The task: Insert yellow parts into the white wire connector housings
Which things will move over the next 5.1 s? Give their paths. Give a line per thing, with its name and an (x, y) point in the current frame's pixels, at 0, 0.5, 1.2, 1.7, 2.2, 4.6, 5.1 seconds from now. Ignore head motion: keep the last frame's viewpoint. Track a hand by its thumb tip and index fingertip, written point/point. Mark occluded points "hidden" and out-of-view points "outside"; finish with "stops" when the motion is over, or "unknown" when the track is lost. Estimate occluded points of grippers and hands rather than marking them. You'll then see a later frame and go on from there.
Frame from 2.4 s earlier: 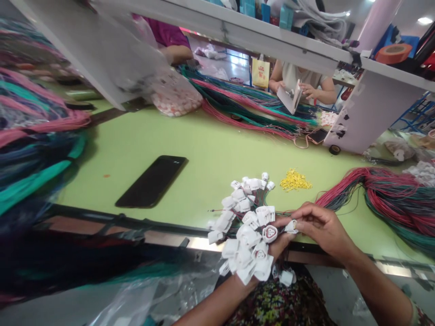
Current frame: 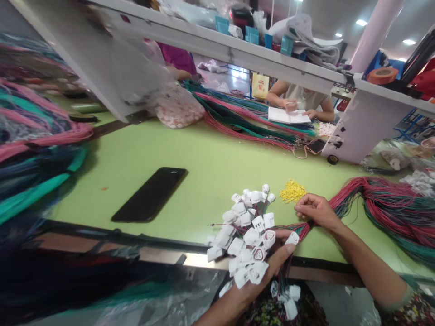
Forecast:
wire bundle with white connectors: (249, 243) (246, 237) (246, 238) (247, 242) (249, 248) (261, 253) (252, 239)
small yellow insert: (296, 207) (290, 228) (290, 226) (294, 228) (294, 238) hidden hidden
left hand: (291, 245)/(294, 238) (283, 231)/(285, 228) (283, 231)/(284, 227) (286, 237)/(287, 229) (291, 245)/(294, 233) unknown
right hand: (296, 207)/(298, 208) (290, 230)/(289, 228) (292, 228)/(290, 228) (295, 230)/(294, 229) (298, 239)/(294, 239) (300, 248)/(296, 242) (315, 202)/(309, 194)

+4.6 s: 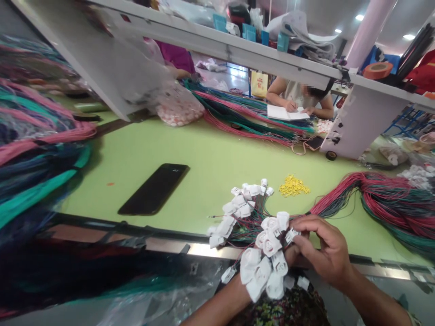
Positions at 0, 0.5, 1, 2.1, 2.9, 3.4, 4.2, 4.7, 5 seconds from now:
wire bundle with white connectors: (260, 241) (251, 230) hidden (250, 230) (250, 230) (249, 231) (244, 234) stops
small yellow insert: hidden hidden hidden hidden hidden (296, 204) (292, 228) stops
right hand: (297, 237)/(292, 231) (313, 196)/(307, 189) (305, 193)/(302, 192) (301, 204)/(299, 209) (302, 207)/(297, 204) (299, 205)/(295, 206) (298, 230)/(290, 230) (297, 230)/(290, 229) (295, 228)/(292, 226)

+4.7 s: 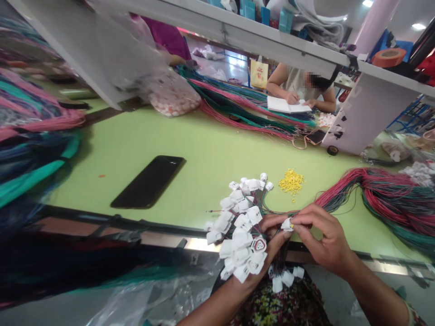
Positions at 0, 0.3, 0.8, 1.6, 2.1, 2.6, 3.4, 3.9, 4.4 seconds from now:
wire bundle with white connectors: (243, 232) (244, 232) (245, 233) (246, 228) (248, 232) (248, 231) (248, 226) (244, 224) (241, 222)
small yellow insert: hidden hidden hidden hidden hidden hidden hidden (295, 198) (294, 214)
left hand: (287, 230)/(288, 221) (289, 229)/(291, 220) (288, 230)/(289, 220) (278, 216)/(284, 221) unknown
right hand: (297, 227)/(291, 226) (295, 224)/(293, 223) (293, 226)/(294, 222) (313, 284)/(308, 287) (283, 237)/(278, 231) (295, 240)/(289, 232) (300, 203)/(296, 204) (297, 202)/(296, 202) (297, 214)/(295, 216)

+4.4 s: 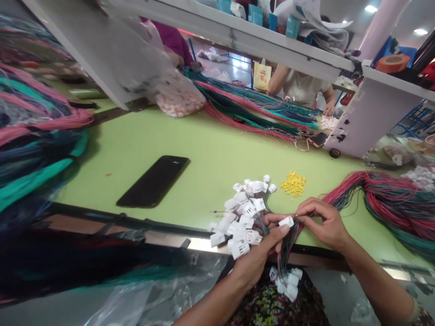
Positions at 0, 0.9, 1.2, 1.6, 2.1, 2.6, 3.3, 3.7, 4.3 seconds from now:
wire bundle with white connectors: (245, 223) (245, 224) (245, 223) (245, 224) (245, 225) (244, 223) (245, 222) (244, 224) (246, 232)
small yellow insert: (297, 216) (293, 230) (292, 229) (295, 228) (292, 234) (295, 229) (294, 224) (299, 225) (296, 234)
left hand: (289, 224)/(289, 224) (287, 224)/(286, 224) (287, 223)/(284, 222) (287, 224)/(285, 222) (287, 225)/(286, 223) (286, 223)/(284, 223) (287, 221)/(286, 224) (288, 230)/(284, 224) (289, 238)/(287, 227)
right hand: (300, 216)/(298, 218) (293, 234)/(288, 236) (295, 231)/(290, 233) (297, 228)/(291, 229) (292, 235)/(292, 236) (297, 228)/(297, 234) (297, 227)/(291, 224) (299, 227)/(298, 226) (301, 234)/(295, 235)

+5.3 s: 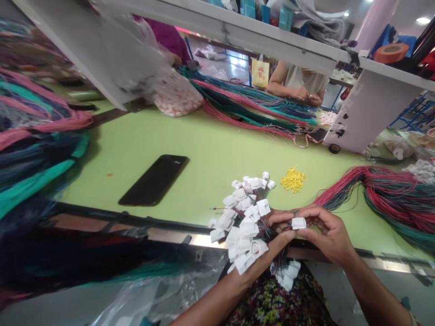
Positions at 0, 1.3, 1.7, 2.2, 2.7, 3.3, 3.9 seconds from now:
wire bundle with white connectors: (247, 228) (251, 229) (250, 226) (249, 224) (242, 217) (242, 220) (244, 227)
small yellow insert: hidden hidden hidden hidden (287, 211) (294, 218) (291, 224)
right hand: (298, 233)/(298, 222) (292, 231)/(289, 224) (300, 208)/(299, 212) (291, 197)/(292, 200) (290, 213)/(286, 213) (295, 218)/(291, 218) (295, 225)/(290, 226)

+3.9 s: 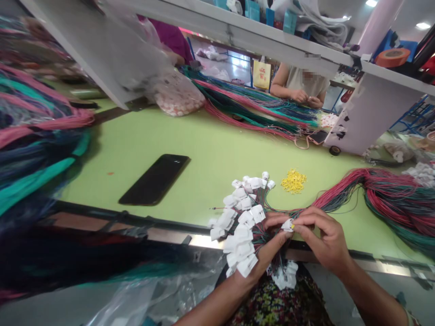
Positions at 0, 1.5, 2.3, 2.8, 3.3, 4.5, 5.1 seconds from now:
wire bundle with white connectors: (245, 228) (251, 225) (262, 232) (253, 228) hidden (245, 223) (249, 232)
left hand: (288, 230)/(289, 222) (297, 238)/(298, 228) (302, 237)/(299, 252) (298, 241)/(297, 231) unknown
right hand: (296, 227)/(291, 228) (300, 241)/(301, 232) (302, 260)/(300, 251) (303, 237)/(299, 236) (307, 199)/(303, 200) (295, 220)/(292, 219) (302, 227)/(297, 227)

